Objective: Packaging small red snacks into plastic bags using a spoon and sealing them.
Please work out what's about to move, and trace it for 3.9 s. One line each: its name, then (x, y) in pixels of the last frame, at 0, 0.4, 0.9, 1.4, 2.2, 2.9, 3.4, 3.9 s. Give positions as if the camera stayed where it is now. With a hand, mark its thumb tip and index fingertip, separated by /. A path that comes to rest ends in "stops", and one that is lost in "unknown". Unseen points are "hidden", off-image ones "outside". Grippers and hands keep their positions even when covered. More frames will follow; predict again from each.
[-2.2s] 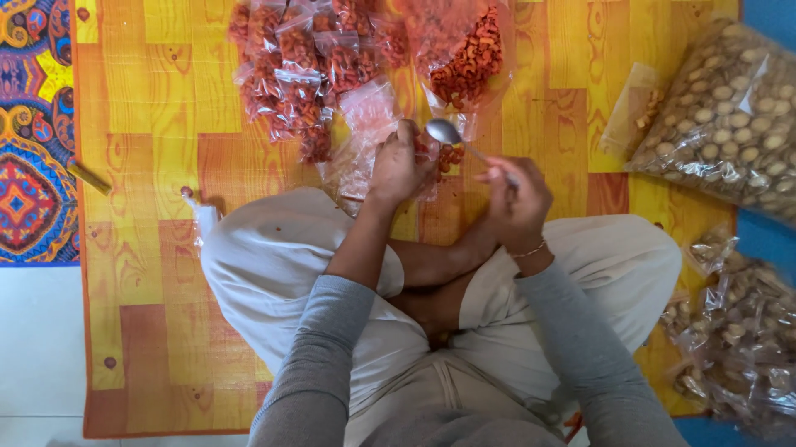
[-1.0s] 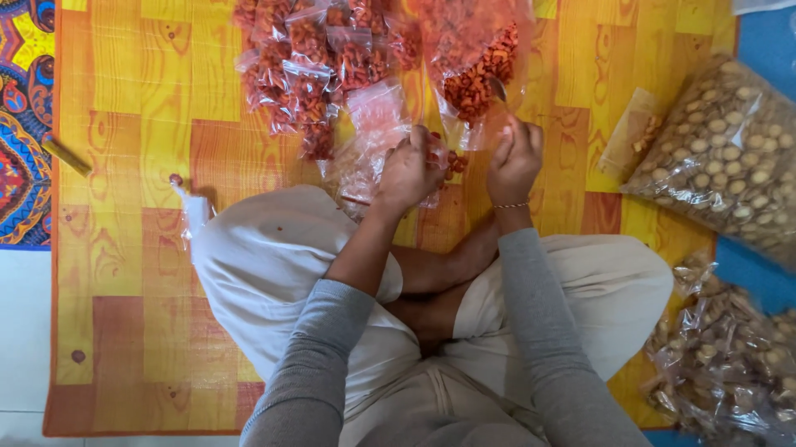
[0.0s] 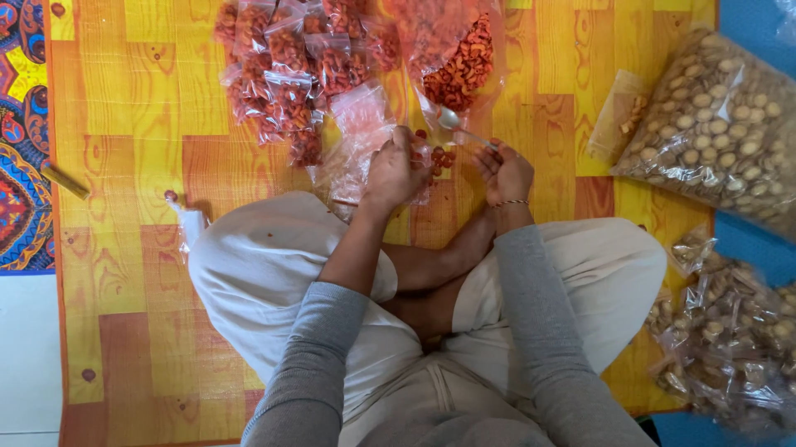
metal spoon: (468, 132) (475, 131) (464, 128) (487, 129) (478, 126) (471, 125) (483, 127) (508, 119)
left hand: (431, 172)/(412, 146) (430, 169)/(412, 143) (432, 172)/(411, 147) (424, 169)/(408, 146) (418, 162)/(401, 139) (424, 164)/(407, 139) (424, 165)/(406, 141) (433, 164)/(415, 137)
right hand: (503, 146)/(491, 141) (498, 135)/(493, 132) (489, 139)/(479, 134) (521, 132)/(510, 129) (505, 144)/(497, 134) (492, 134)/(486, 130) (512, 136)/(503, 132) (553, 122)/(541, 118)

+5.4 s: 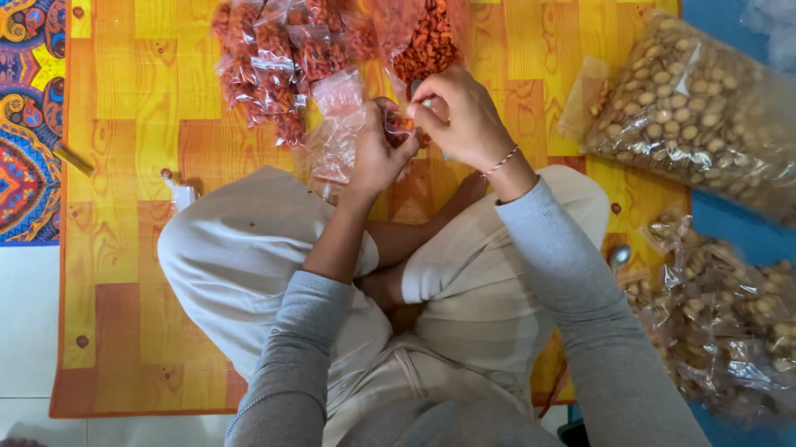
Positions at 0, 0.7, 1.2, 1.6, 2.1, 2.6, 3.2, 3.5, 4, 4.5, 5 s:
small clear zip bag of red snacks: (399, 127) (395, 143) (389, 142) (398, 143) (393, 141) (398, 143) (399, 141) (399, 143) (378, 111) (349, 32) (355, 41)
left hand: (416, 133)/(397, 113) (414, 165)/(408, 140) (401, 163)/(401, 123) (401, 165)/(405, 126) (396, 146)/(398, 116) (392, 126)/(395, 120) (394, 128)/(397, 126) (394, 131)/(395, 129) (357, 112)/(343, 99) (388, 174)/(380, 146) (395, 189)/(383, 161)
right hand: (412, 108)/(418, 106) (424, 139)/(422, 135) (408, 137)/(407, 129) (413, 145)/(412, 141) (404, 135)/(405, 130) (402, 126)/(402, 108) (399, 126)/(399, 125) (402, 130)/(402, 128) (389, 98)/(389, 96) (361, 8)/(354, 7) (357, 58)/(357, 46)

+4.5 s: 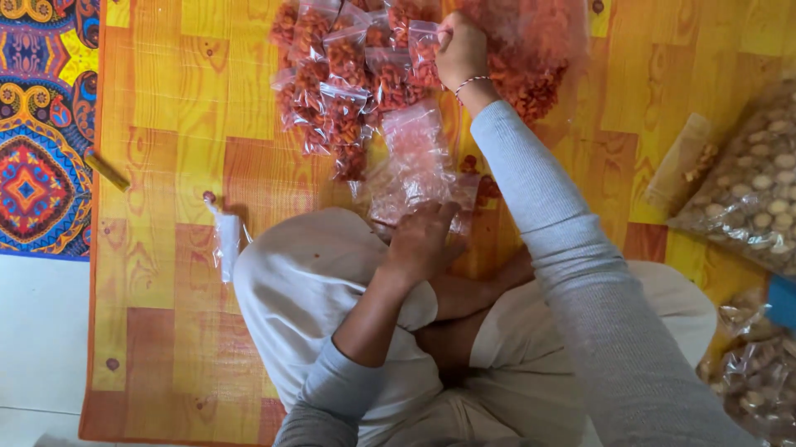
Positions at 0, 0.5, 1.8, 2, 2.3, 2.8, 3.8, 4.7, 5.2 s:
metal spoon: (508, 172) (508, 172) (508, 172) (508, 172) (508, 172) (508, 172) (508, 172) (500, 166) (528, 164)
small clear zip bag: hidden (452, 204) (484, 221) (481, 223) (481, 228) (486, 228) (492, 215) (476, 215) (475, 212)
left hand: (463, 245)/(457, 212) (465, 256)/(453, 222) (491, 210)/(484, 208) (487, 209)/(487, 205) (487, 216)/(479, 211) (498, 220)/(485, 218) (508, 236)/(493, 191) (493, 224)/(475, 204) (495, 221)/(474, 203)
right hand: (448, 32)/(440, 31) (439, 100)/(442, 85) (483, 236)/(485, 220) (486, 229)/(491, 214) (477, 236)/(488, 219) (492, 230)/(491, 216) (511, 216)/(511, 221) (504, 181)/(517, 186) (539, 181)/(543, 176)

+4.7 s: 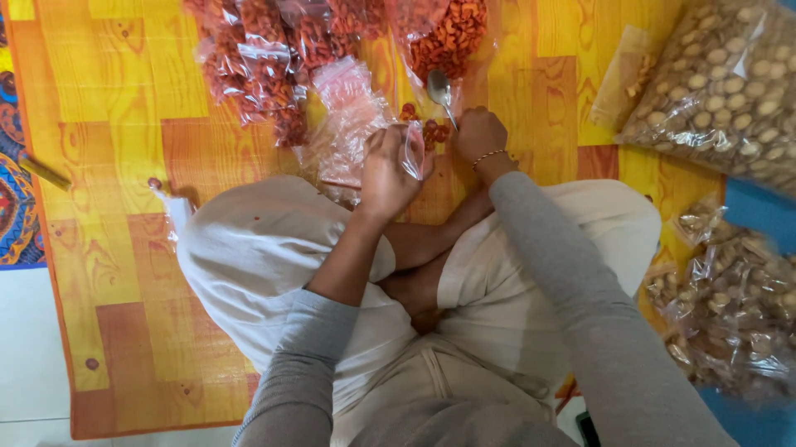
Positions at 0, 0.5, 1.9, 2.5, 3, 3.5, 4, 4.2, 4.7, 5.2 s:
metal spoon: (448, 109) (473, 102) (472, 123) (444, 149) (429, 161) (428, 134) (474, 101) (468, 98) (455, 96) (469, 99)
small clear zip bag: (414, 150) (412, 147) (406, 136) (416, 137) (408, 135) (390, 137) (391, 140) (392, 138) (395, 142) (396, 144)
left hand: (433, 158)/(411, 139) (434, 154)/(409, 138) (406, 151)/(393, 133) (426, 158)/(410, 118) (425, 153)/(411, 119) (406, 125)/(381, 107) (407, 124)/(383, 118) (405, 126)/(386, 117) (409, 131)/(386, 121) (406, 135)/(383, 124)
right hand: (452, 123)/(466, 127) (484, 116)/(488, 111) (497, 134)/(488, 126) (453, 154)/(445, 151) (418, 157)/(408, 158) (458, 153)/(446, 145) (498, 103)/(490, 103) (494, 101)/(484, 98) (484, 109)/(474, 101) (496, 106)/(487, 101)

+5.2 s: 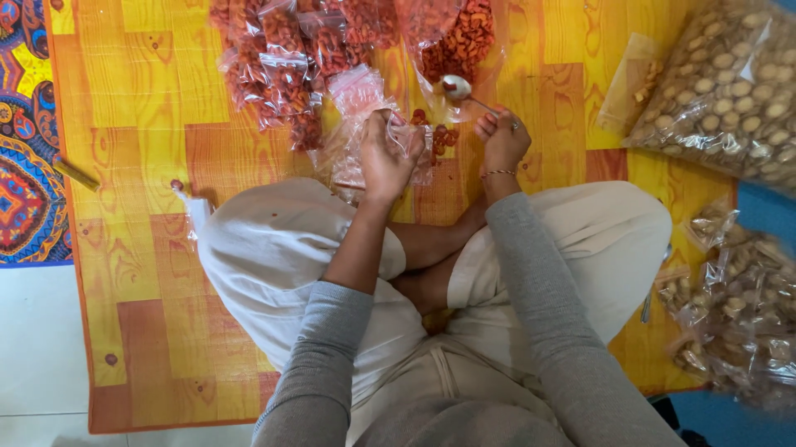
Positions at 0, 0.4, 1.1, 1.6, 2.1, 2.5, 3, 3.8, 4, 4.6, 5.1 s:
metal spoon: (479, 103) (463, 97) (483, 95) (469, 135) (448, 146) (486, 100) (465, 106) (485, 107) (493, 115) (470, 147) (440, 165)
left hand: (419, 134)/(397, 124) (423, 135)/(399, 124) (423, 136)/(398, 121) (422, 143)/(407, 127) (432, 141)/(409, 116) (437, 134)/(402, 114) (438, 136)/(403, 115) (429, 145)/(402, 122) (422, 145)/(402, 124) (423, 154)/(402, 127) (439, 153)/(417, 119)
right hand: (506, 109)/(497, 104) (484, 105)/(479, 100) (526, 104)/(510, 99) (519, 123)/(503, 123) (473, 158)/(462, 152) (500, 107)/(498, 103) (489, 116)/(479, 109) (521, 120)/(506, 112) (533, 123)/(518, 117) (505, 147)/(491, 144) (445, 168)/(433, 161)

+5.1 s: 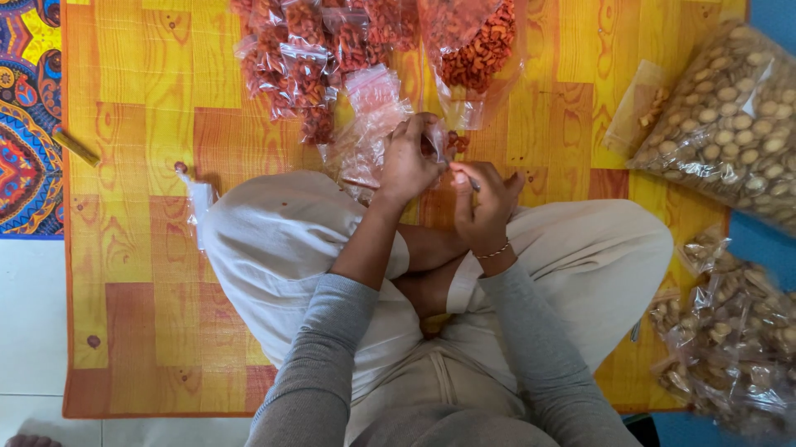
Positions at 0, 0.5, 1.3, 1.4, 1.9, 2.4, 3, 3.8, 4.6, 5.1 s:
metal spoon: (456, 170) (456, 158) (498, 107) (494, 112) (491, 118) (500, 142) (451, 170) (488, 113) (493, 117) (484, 149)
left hand: (452, 160)/(434, 123) (445, 152)/(429, 122) (451, 146)/(430, 122) (451, 148)/(431, 124) (449, 149)/(429, 127) (443, 148)/(423, 124) (442, 153)/(425, 129) (443, 149)/(422, 128) (443, 152)/(420, 135) (438, 151)/(418, 128)
right hand: (461, 174)/(450, 166) (478, 172)/(467, 166) (520, 118)/(514, 114) (516, 121)/(510, 116) (520, 135)/(511, 127) (548, 139)/(532, 139) (453, 175)/(442, 171) (512, 124)/(507, 119) (524, 132)/(513, 124) (526, 149)/(513, 147)

